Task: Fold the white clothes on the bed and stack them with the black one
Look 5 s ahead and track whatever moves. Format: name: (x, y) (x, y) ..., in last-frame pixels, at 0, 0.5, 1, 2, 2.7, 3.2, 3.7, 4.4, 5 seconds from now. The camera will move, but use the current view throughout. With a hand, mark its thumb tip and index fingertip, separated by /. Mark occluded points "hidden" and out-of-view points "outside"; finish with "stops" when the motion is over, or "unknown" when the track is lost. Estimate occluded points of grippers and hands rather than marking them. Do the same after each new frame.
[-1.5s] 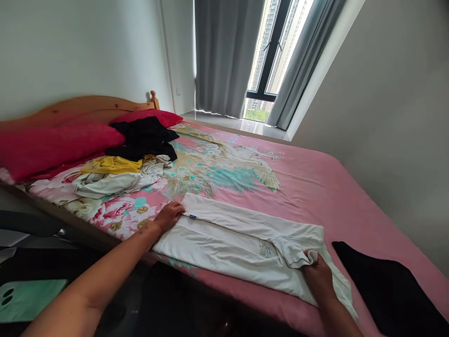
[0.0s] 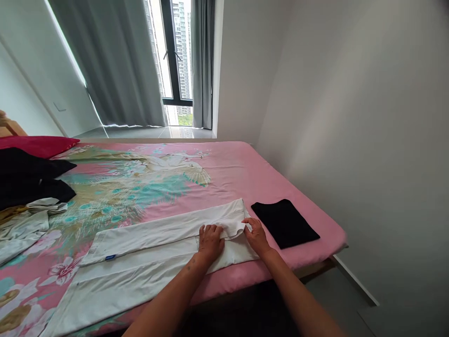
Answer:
white T-shirt: (161, 253) (168, 247) (174, 244) (169, 243) (169, 252) (168, 254) (169, 256) (169, 260) (178, 262)
left hand: (223, 240)/(224, 231) (233, 249)/(231, 225) unknown
right hand: (245, 226)/(242, 223) (247, 226)/(242, 224) (229, 229)/(224, 222) (231, 211)/(234, 205) (254, 236)/(251, 230) (254, 244)/(258, 247) (255, 255)/(254, 252) (249, 271)/(245, 260) (237, 277)/(236, 271)

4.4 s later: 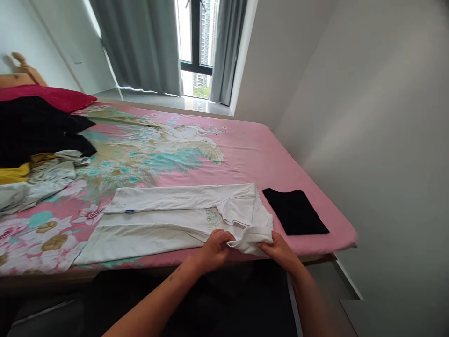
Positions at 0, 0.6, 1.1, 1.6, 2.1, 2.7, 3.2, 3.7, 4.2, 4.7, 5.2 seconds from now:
white T-shirt: (182, 221) (191, 224) (182, 223) (187, 215) (184, 215) (184, 206) (196, 204) (197, 204) (197, 205) (191, 207) (191, 214)
left hand: (229, 247)/(236, 245) (130, 231)/(140, 223) (104, 225)/(110, 222) (128, 222)/(133, 215) (159, 234)/(161, 218) (232, 200)/(233, 195) (245, 194)/(241, 194) (243, 193)/(241, 192) (253, 213)/(254, 200) (252, 213)/(251, 199) (235, 210)/(232, 197)
right hand: (257, 244)/(253, 234) (245, 246)/(244, 241) (244, 219)/(246, 212) (245, 200)/(246, 193) (248, 194)/(250, 191) (269, 222)/(271, 225) (272, 228)/(268, 228) (273, 226)/(272, 235) (277, 229)/(275, 235) (251, 222)/(256, 210) (240, 202)/(241, 195)

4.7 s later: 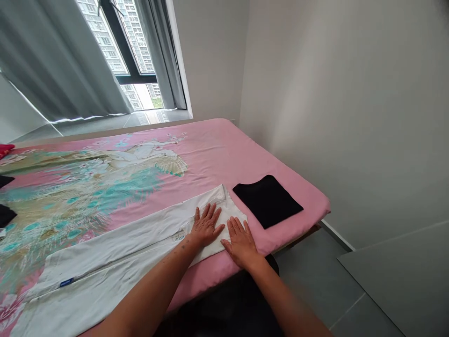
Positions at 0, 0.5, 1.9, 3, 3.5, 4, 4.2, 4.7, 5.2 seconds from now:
white T-shirt: (144, 253) (148, 259) (148, 259) (147, 261) (147, 265) (139, 270) (137, 272) (120, 276) (120, 276)
left hand: (223, 225)/(220, 209) (201, 231)/(198, 216) (182, 258)/(181, 239) (176, 229)/(180, 217) unknown
right hand: (222, 238)/(227, 221) (207, 219)/(208, 209) (204, 224)/(209, 209) (204, 226)/(209, 212) (205, 227)/(210, 213) (205, 227)/(209, 214) (205, 227)/(209, 214) (205, 223)/(209, 210) (204, 224)/(205, 213)

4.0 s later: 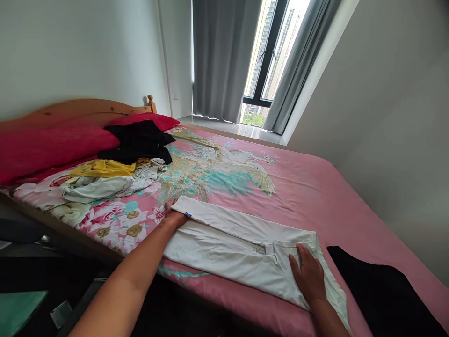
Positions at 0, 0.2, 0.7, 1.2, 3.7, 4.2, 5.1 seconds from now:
white T-shirt: (239, 247) (239, 248) (240, 244) (240, 244) (229, 239) (237, 245) (239, 246)
left hand: (191, 212)/(189, 202) (175, 205)/(173, 198) (230, 238)/(234, 236) (260, 261)/(267, 249) unknown
right hand: (292, 256)/(297, 246) (291, 256)/(297, 245) (295, 253)/(301, 243) (297, 253)/(301, 244) (303, 236)/(303, 229) stops

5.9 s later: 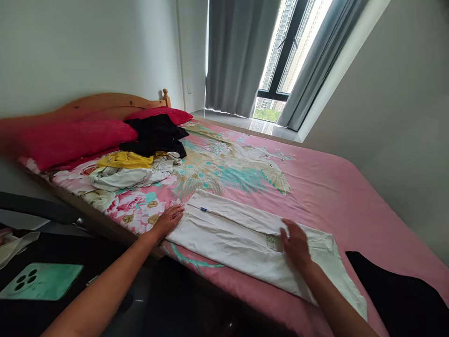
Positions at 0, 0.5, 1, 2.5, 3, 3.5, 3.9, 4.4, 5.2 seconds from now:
white T-shirt: (253, 242) (250, 241) (249, 242) (256, 245) (273, 249) (274, 250) (272, 249) (268, 246) (274, 248)
left hand: (182, 213)/(184, 210) (188, 213)/(187, 212) (189, 211)/(192, 205) (191, 210)/(194, 203) (217, 213)/(222, 206) (231, 233)/(229, 217) (230, 234)/(231, 215) (232, 237)/(230, 218) (229, 238)/(235, 218)
right hand: (282, 230)/(280, 222) (265, 244)/(266, 248) (244, 240)/(241, 231) (199, 214)/(201, 205) unknown

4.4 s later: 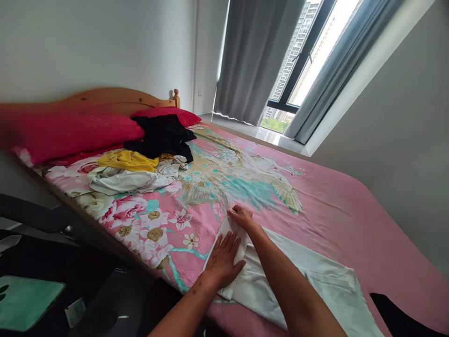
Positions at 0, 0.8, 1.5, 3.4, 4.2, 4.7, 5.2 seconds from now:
white T-shirt: (284, 276) (294, 281) (296, 284) (352, 298) (364, 306) (377, 312) (366, 307)
left hand: (245, 262)/(242, 238) (240, 261)/(247, 239) (217, 267)/(214, 246) (369, 322)/(358, 294) outside/(373, 335) outside outside
right hand: (229, 210)/(232, 212) (229, 232)/(232, 224) (230, 264)/(230, 248) unknown

